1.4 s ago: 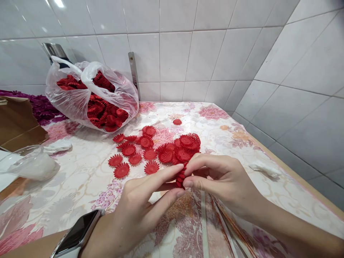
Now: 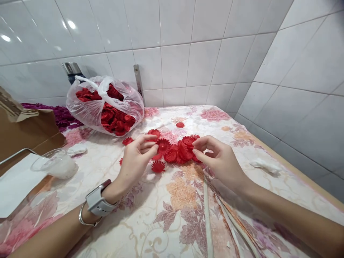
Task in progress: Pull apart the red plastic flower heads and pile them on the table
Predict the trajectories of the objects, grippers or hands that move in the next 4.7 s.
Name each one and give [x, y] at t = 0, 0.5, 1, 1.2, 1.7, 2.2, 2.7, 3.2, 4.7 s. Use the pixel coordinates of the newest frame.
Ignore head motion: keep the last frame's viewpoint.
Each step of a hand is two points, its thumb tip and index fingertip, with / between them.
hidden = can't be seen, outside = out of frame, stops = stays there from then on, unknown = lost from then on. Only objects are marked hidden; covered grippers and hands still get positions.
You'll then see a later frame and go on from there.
red plastic flower head: [187, 150] [184, 162] [183, 164] [181, 169] [190, 165] [178, 164] [181, 170] stops
left hand: [161, 146]/[159, 138] [179, 171]/[181, 164] [181, 176]/[183, 165] [179, 175]/[180, 165] [153, 148]/[151, 138] [171, 161]/[169, 148] [178, 169]/[175, 157] [182, 175]/[178, 159] [176, 170]/[176, 156]
right hand: [193, 152]/[192, 151] [181, 169]/[184, 172] [183, 168]/[184, 172] [184, 175]/[187, 178] [190, 169]/[194, 171] [184, 171]/[179, 175] [180, 170]/[185, 173] [183, 174]/[186, 178] [181, 173]/[183, 178]

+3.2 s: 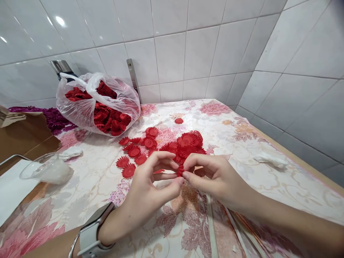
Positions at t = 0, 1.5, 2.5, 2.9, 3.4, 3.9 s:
red plastic flower head: [180, 169] [181, 168] [181, 172] [179, 173] [191, 150] hidden
left hand: [181, 177]/[177, 159] [175, 171]/[174, 156] [177, 172]/[178, 160] [175, 167]/[175, 164] [146, 139]/[142, 133] [175, 163]/[176, 160]
right hand: [183, 175]/[186, 180] [181, 175]/[182, 180] [182, 169]/[185, 174] [184, 171]/[188, 178] [196, 143]/[203, 152] [187, 174]/[178, 176]

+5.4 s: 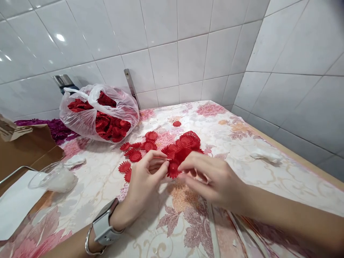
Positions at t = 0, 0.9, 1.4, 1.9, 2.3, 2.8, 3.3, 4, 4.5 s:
red plastic flower head: [174, 168] [180, 173] [180, 173] [180, 174] [179, 173] [181, 180] [183, 152] [178, 171] [176, 170]
left hand: [170, 162]/[168, 161] [176, 171]/[176, 174] [174, 172]/[174, 174] [176, 173]/[174, 175] [174, 172]/[173, 174] [174, 170]/[171, 164] [155, 150]/[151, 147] [168, 174]/[173, 170] [170, 164]/[168, 162]
right hand: [183, 171]/[181, 175] [177, 172]/[182, 173] [178, 167]/[183, 173] [179, 167]/[185, 174] [180, 167]/[183, 174] [187, 182]/[192, 186] [190, 148]/[195, 151] [178, 170]/[181, 175] [183, 171]/[186, 177]

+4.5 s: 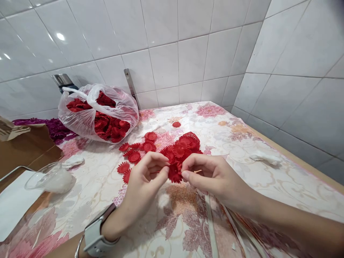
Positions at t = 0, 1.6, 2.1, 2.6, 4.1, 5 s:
left hand: [168, 166]/[167, 163] [134, 143]/[131, 139] [136, 143]/[133, 140] [144, 147]/[140, 143] [169, 169]/[172, 161] [168, 166]/[167, 156]

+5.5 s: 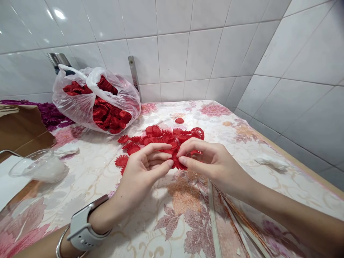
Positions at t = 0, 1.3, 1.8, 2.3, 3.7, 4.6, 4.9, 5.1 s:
red plastic flower head: [177, 158] [177, 157] [180, 157] [176, 150] [175, 159] [171, 153] stops
left hand: [178, 160]/[173, 149] [178, 160]/[177, 165] [178, 162]/[175, 155] [173, 154]/[166, 152] [173, 156]/[175, 156] [156, 145]/[162, 145] [156, 149]/[163, 149] [165, 159]/[167, 157]
right hand: [180, 158]/[179, 162] [178, 160]/[182, 165] [178, 161]/[189, 167] [180, 156]/[184, 156] [180, 160]/[182, 166] [179, 163]/[182, 171] [178, 162]/[179, 167] [178, 162]/[178, 167]

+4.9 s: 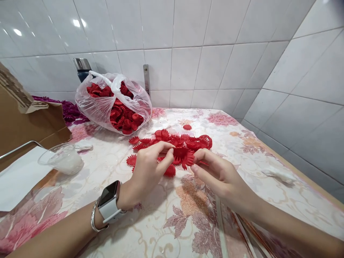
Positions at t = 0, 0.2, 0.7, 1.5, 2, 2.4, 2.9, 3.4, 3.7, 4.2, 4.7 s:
red plastic flower head: [184, 157] [186, 156] [189, 161] [194, 151] hidden hidden hidden hidden hidden hidden hidden
red plastic flower head: hidden hidden hidden hidden hidden [188, 165] [191, 159] [185, 154] [185, 165] [192, 162] [195, 157]
left hand: [170, 151]/[176, 151] [179, 160]/[182, 159] [182, 166]/[184, 168] [175, 158]/[174, 160] [168, 144]/[161, 144] [182, 166]/[181, 169] [174, 156]/[172, 157] [169, 151]/[168, 152] [178, 163]/[181, 168] [174, 161]/[184, 153] [183, 163]/[188, 165]
right hand: [191, 164]/[193, 169] [191, 164]/[192, 169] [190, 159]/[194, 166] [199, 152]/[203, 160] [216, 134]/[213, 145] [187, 170]/[190, 173] [199, 159]/[203, 164] [196, 158]/[198, 163] [185, 167]/[198, 180] [195, 160]/[207, 173] [198, 154]/[212, 164]

